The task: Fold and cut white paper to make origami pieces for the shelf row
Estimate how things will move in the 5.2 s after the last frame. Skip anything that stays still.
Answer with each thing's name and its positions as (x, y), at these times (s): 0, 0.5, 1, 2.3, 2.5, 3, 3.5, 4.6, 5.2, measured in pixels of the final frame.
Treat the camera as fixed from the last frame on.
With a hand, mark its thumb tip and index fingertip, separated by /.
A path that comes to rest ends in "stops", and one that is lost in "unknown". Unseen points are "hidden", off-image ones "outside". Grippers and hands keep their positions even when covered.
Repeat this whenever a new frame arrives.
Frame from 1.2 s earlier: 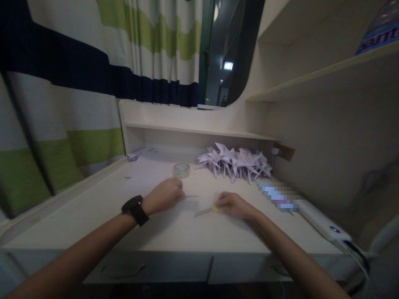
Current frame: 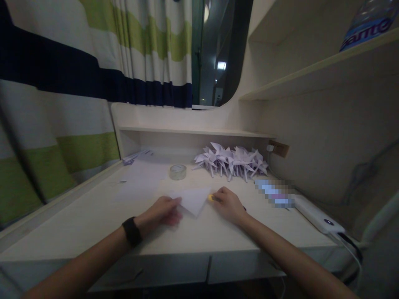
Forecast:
yellow utility knife: (218, 199) (217, 204) (214, 206) (214, 211) (214, 211) (214, 212) (214, 215) (214, 216) (211, 215)
left hand: (182, 198)/(180, 209) (189, 199)/(182, 203) (183, 194)/(178, 196) (196, 212)/(201, 202) unknown
right hand: (213, 201)/(212, 200) (211, 205)/(212, 206) (209, 210)/(208, 209) (209, 214)/(206, 213) (208, 214)/(206, 213) (206, 214)/(205, 214) (207, 215)/(208, 218) (205, 215)/(206, 220) (202, 217)/(201, 218)

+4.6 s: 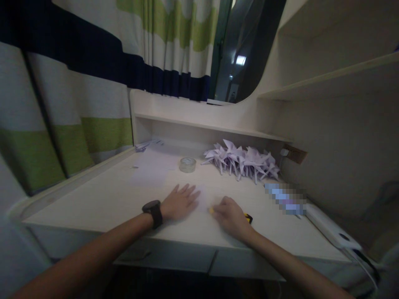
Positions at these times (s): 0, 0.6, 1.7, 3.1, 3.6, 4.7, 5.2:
yellow utility knife: (223, 213) (220, 212) (232, 206) (245, 201) stops
white paper folded into a triangle: (198, 199) (198, 199) (197, 197) (198, 171) (190, 168) (206, 187) (207, 187)
left hand: (198, 203)/(201, 193) (198, 204)/(202, 194) (193, 218)/(196, 187) (202, 175)/(198, 170) (193, 172)/(192, 170) (202, 196)/(204, 185) (199, 195)/(199, 185)
right hand: (213, 211)/(213, 216) (210, 212)/(209, 213) (233, 208)/(226, 206) (210, 184)/(211, 184) (218, 179)/(218, 180) (221, 178)/(225, 182) (221, 180)/(223, 182)

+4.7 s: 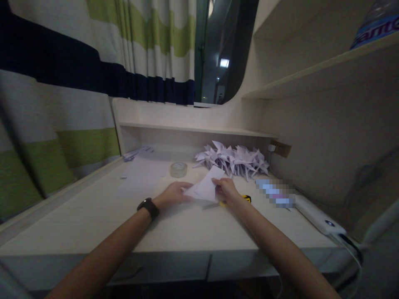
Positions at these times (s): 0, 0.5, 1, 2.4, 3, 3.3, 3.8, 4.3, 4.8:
yellow utility knife: (236, 201) (236, 201) (236, 201) (245, 205) (242, 200) stops
rectangular white paper strip: (212, 182) (214, 181) (211, 185) (228, 190) (200, 181) (194, 184) (192, 176) (196, 174) (193, 171)
left hand: (193, 200)/(196, 189) (191, 199)/(191, 189) (189, 197)/(188, 192) unknown
right hand: (212, 180)/(217, 183) (212, 182)/(215, 183) (213, 181)/(214, 182) (230, 193)/(237, 195) (201, 173)/(203, 177) (194, 178)/(197, 182) (195, 181)/(199, 183) (199, 180)/(200, 181) (194, 188)/(195, 185)

